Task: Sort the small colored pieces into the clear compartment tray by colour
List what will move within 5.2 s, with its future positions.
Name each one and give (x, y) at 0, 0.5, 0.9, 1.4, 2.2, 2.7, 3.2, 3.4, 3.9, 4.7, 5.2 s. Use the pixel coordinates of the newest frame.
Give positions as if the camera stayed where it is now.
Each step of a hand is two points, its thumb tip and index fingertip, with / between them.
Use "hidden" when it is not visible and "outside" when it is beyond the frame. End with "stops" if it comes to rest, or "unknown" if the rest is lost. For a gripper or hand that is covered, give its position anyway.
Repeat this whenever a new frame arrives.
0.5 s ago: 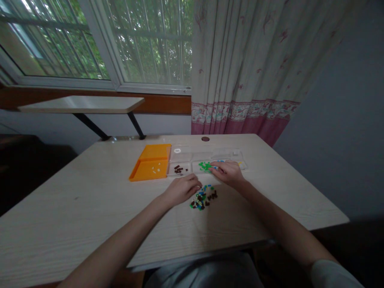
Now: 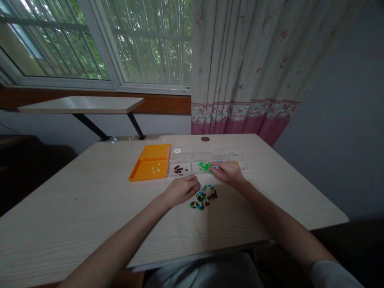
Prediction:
small white piece: hidden (196, 188) (198, 186) (200, 182) (191, 173) hidden hidden hidden hidden hidden hidden
small blue piece: hidden hidden hidden hidden hidden hidden hidden hidden (202, 187) (211, 171) (214, 169)
left hand: (198, 189)/(200, 189) (194, 189)/(197, 189) (198, 187)/(197, 187) (199, 183)/(198, 184) (187, 177)/(190, 174) (180, 171)/(181, 169) (176, 167)/(174, 166) (184, 175)/(185, 174) (198, 189)/(200, 188) stops
right hand: (211, 168)/(210, 166) (213, 168)/(210, 165) (205, 182)/(202, 182) (203, 184)/(202, 183) (211, 184)/(208, 184) (213, 186)/(211, 185) (212, 186)/(211, 186) (209, 185)/(208, 185) (204, 187)/(204, 188) (211, 174)/(210, 172) (213, 171)/(212, 170)

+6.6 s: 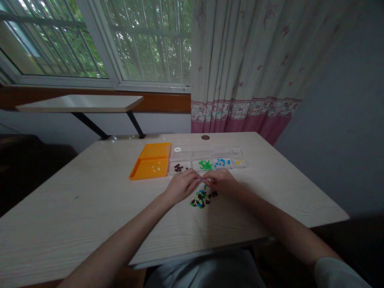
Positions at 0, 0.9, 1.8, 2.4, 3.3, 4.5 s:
small blue piece: (202, 179) (213, 166) hidden hidden hidden hidden
small blue piece: hidden hidden hidden (200, 183) (213, 165) hidden
left hand: (199, 180)/(200, 180) (195, 186)/(195, 186) (193, 187)/(195, 187) (197, 185)/(199, 182) (199, 187)/(202, 187) (198, 181)/(200, 181)
right hand: (205, 181)/(203, 180) (216, 167)/(215, 166) (215, 170)/(213, 169) (202, 185)/(201, 182) (214, 167)/(212, 165) (205, 178)/(203, 177)

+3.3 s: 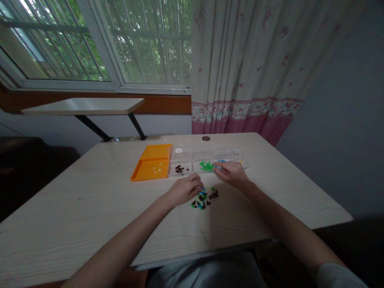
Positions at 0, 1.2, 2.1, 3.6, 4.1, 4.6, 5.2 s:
small blue piece: hidden (203, 179) (225, 161) hidden hidden hidden hidden
small yellow piece: hidden hidden hidden (204, 183) (210, 174) (215, 167) (244, 160)
right hand: (215, 169)/(213, 166) (206, 180)/(204, 178) (226, 162)/(224, 161) (207, 185)/(206, 184) (212, 177)/(210, 177) (218, 170)/(216, 169) (246, 159)/(245, 160)

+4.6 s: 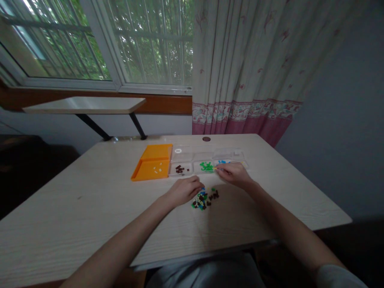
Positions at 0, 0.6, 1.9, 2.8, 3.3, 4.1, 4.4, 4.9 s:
small yellow piece: (215, 168) (244, 161) hidden hidden hidden hidden hidden hidden
small blue piece: hidden hidden (213, 172) (226, 162) hidden hidden hidden hidden
small yellow piece: hidden hidden hidden hidden hidden (203, 181) (211, 173) (216, 169)
left hand: (201, 189)/(204, 188) (201, 189)/(203, 189) (200, 185)/(208, 182) (199, 188)/(202, 188) (200, 188)/(201, 189) (202, 183)/(202, 183) (203, 186)/(206, 185) (214, 190)/(215, 190)
right hand: (219, 170)/(216, 169) (246, 160)/(245, 161) (214, 173)/(212, 172) (228, 164)/(226, 162) (218, 173)/(215, 172) (206, 184)/(205, 184) (212, 175)/(211, 174) (218, 170)/(216, 170)

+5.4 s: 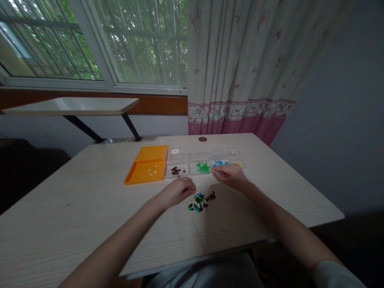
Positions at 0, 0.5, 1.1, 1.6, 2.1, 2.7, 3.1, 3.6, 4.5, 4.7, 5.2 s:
small yellow piece: (212, 170) (237, 162) hidden hidden hidden hidden hidden hidden hidden hidden hidden
small green piece: hidden hidden (197, 182) (199, 186) (204, 178) (208, 173) (210, 168) (211, 164) hidden hidden hidden
small green piece: hidden hidden hidden hidden hidden hidden hidden hidden (199, 182) (209, 170) (211, 165)
left hand: (196, 191)/(196, 194) (193, 193)/(198, 196) (196, 184)/(197, 181) (200, 187)/(199, 185) (197, 186)/(197, 186) (193, 191)/(194, 193) (192, 191)/(193, 192) (192, 190)/(194, 192) (196, 186)/(197, 185) (197, 192)/(198, 193) (197, 194)/(198, 197)
right hand: (215, 172)/(212, 172) (239, 162)/(237, 163) (208, 181)/(207, 180) (200, 190)/(200, 188) (205, 183)/(204, 180) (209, 176)/(208, 173) (211, 171)/(209, 169) (213, 167)/(211, 165) (203, 183)/(201, 181) (210, 173)/(208, 170) (213, 169)/(212, 166)

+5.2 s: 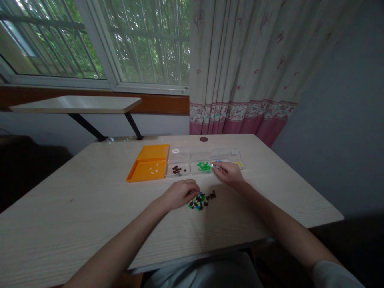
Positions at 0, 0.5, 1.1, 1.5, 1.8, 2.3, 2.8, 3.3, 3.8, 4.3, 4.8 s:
small blue piece: (200, 193) (199, 186) (200, 183) (207, 174) (209, 173) (221, 163) hidden hidden hidden hidden hidden
small green piece: hidden hidden hidden hidden hidden hidden (197, 192) (200, 185) (211, 171) (212, 168) (211, 165)
left hand: (198, 193)/(199, 195) (197, 185)/(199, 187) (197, 183)/(199, 183) (199, 188)/(201, 190) (200, 191)/(202, 193) (195, 190)/(197, 192) (195, 190)/(198, 192) (198, 184)/(199, 185) (198, 190)/(195, 192) (198, 191)/(195, 193) (196, 188)/(196, 191)
right hand: (214, 168)/(212, 165) (209, 173)/(207, 169) (200, 186)/(201, 184) (207, 178)/(206, 175) (208, 176)/(207, 172) (222, 164)/(220, 162) (219, 168)/(217, 168) (202, 188)/(200, 184) (211, 173)/(210, 170) (214, 170)/(212, 167) (213, 167)/(211, 163)

